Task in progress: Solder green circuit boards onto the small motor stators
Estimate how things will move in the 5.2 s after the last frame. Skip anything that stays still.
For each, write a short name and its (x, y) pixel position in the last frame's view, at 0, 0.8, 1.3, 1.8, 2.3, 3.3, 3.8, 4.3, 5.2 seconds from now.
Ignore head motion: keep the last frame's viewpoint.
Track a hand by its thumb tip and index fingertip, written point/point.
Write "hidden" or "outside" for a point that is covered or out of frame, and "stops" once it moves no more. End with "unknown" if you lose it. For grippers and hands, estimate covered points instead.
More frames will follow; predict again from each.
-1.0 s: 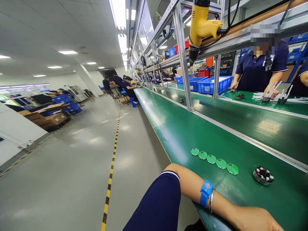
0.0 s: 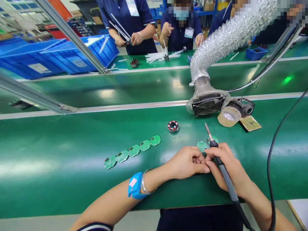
soldering iron: (223, 171) (249, 198) (246, 199) (251, 198) (249, 148) (226, 174) (226, 171) (229, 168) (225, 180)
left hand: (210, 171)/(203, 168) (204, 162)/(204, 164) (203, 163)/(204, 164) (203, 162)/(204, 165) (203, 168)/(203, 164) (198, 166)/(200, 166) (205, 177)/(206, 155) (208, 178)/(208, 163) (207, 175)/(209, 161)
right hand: (212, 161)/(206, 154) (239, 192)/(229, 176) (238, 195)/(227, 183) (244, 192)/(232, 184) (232, 141)/(229, 137) (213, 167)/(206, 162) (208, 170)/(207, 162) (208, 181)/(210, 156) (211, 173)/(212, 162)

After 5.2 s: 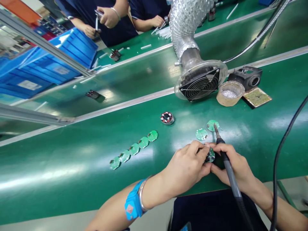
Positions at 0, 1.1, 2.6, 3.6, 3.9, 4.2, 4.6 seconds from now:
soldering iron: (229, 167) (218, 172) (220, 168) (224, 167) (229, 168) (243, 147) (232, 137)
round green circuit board with stator: (209, 155) (216, 144) (159, 170) (157, 179) (157, 182) hidden (144, 74)
left hand: (209, 164)/(210, 149) (207, 164)/(205, 152) (194, 154)/(198, 153) (198, 157)/(199, 155) (206, 173)/(201, 145) (197, 162)/(189, 138) (155, 83)/(146, 74)
right hand: (214, 160)/(213, 150) (209, 165)/(205, 148) (204, 163)/(206, 150) (204, 162)/(209, 147) (208, 164)/(213, 148) (229, 140)/(226, 131) (217, 138)/(219, 128)

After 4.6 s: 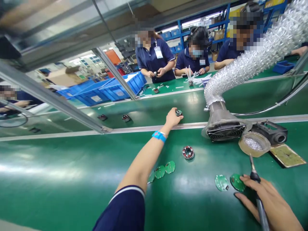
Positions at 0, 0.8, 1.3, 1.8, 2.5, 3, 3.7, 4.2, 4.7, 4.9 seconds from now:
soldering iron: (259, 199) (253, 228) (243, 230) outside outside outside outside outside outside outside
round green circuit board with stator: (179, 113) (133, 144) stops
motor stator with copper coils: (188, 152) (213, 199) (221, 213) (226, 217) (225, 212) (220, 211) hidden hidden hidden hidden
round green circuit board: (238, 182) (235, 185) (245, 191) (245, 191) (241, 208) (227, 212) (225, 219) (229, 215) stops
left hand: (182, 118)/(177, 110) (219, 220)/(214, 186) (209, 225)/(199, 225) (209, 204)/(207, 208) (219, 219)/(214, 205) (223, 221)/(218, 211) (227, 220)/(221, 216) (222, 217)/(222, 219) stops
right hand: (240, 193)/(242, 180) (233, 219)/(233, 198) (229, 224)/(223, 205) (228, 224)/(223, 205) (248, 217)/(242, 199) (239, 224)/(218, 207) (233, 218)/(222, 208) outside outside outside

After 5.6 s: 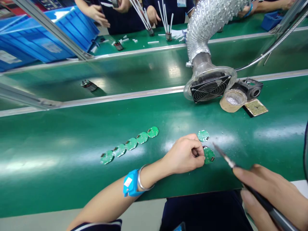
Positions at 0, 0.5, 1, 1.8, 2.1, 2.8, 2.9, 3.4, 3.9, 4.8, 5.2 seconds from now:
soldering iron: (255, 192) (229, 170) (228, 171) (261, 201) (254, 198) (260, 198) (260, 185) (229, 169) (229, 161) (253, 179) (249, 177)
left hand: (202, 159)/(201, 161) (197, 161)/(200, 163) (206, 163)/(203, 164) (202, 163)/(203, 166) (201, 164)/(202, 166) (199, 163)/(201, 166) (200, 163)/(201, 166) (189, 165)/(200, 168) (213, 165)/(201, 160) (200, 155)/(200, 156) (200, 155)/(200, 156)
right hand: (242, 185)/(230, 171) (213, 162)/(208, 157) (214, 159)/(207, 159) (251, 193)/(236, 180) (246, 189)/(231, 183) (250, 190)/(237, 181) (241, 177)/(231, 167) (213, 160)/(207, 152) (211, 154)/(204, 147) (238, 173)/(226, 163) (235, 174)/(224, 169)

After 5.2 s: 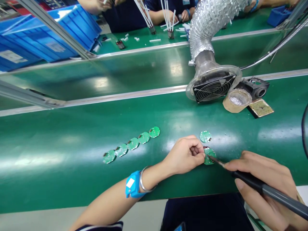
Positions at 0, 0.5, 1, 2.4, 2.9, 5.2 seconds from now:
soldering iron: (255, 183) (252, 184) (255, 131) (231, 164) (229, 167) (227, 162)
left hand: (202, 156)/(202, 157) (202, 157)/(203, 158) (202, 157)/(203, 158) (206, 162)/(203, 156) (207, 161)/(205, 157) (223, 170)/(221, 153)
right hand: (240, 179)/(228, 173) (240, 178)/(227, 175) (242, 124)/(239, 115) (213, 160)/(211, 152) (216, 159)/(210, 154) (210, 158)/(213, 145)

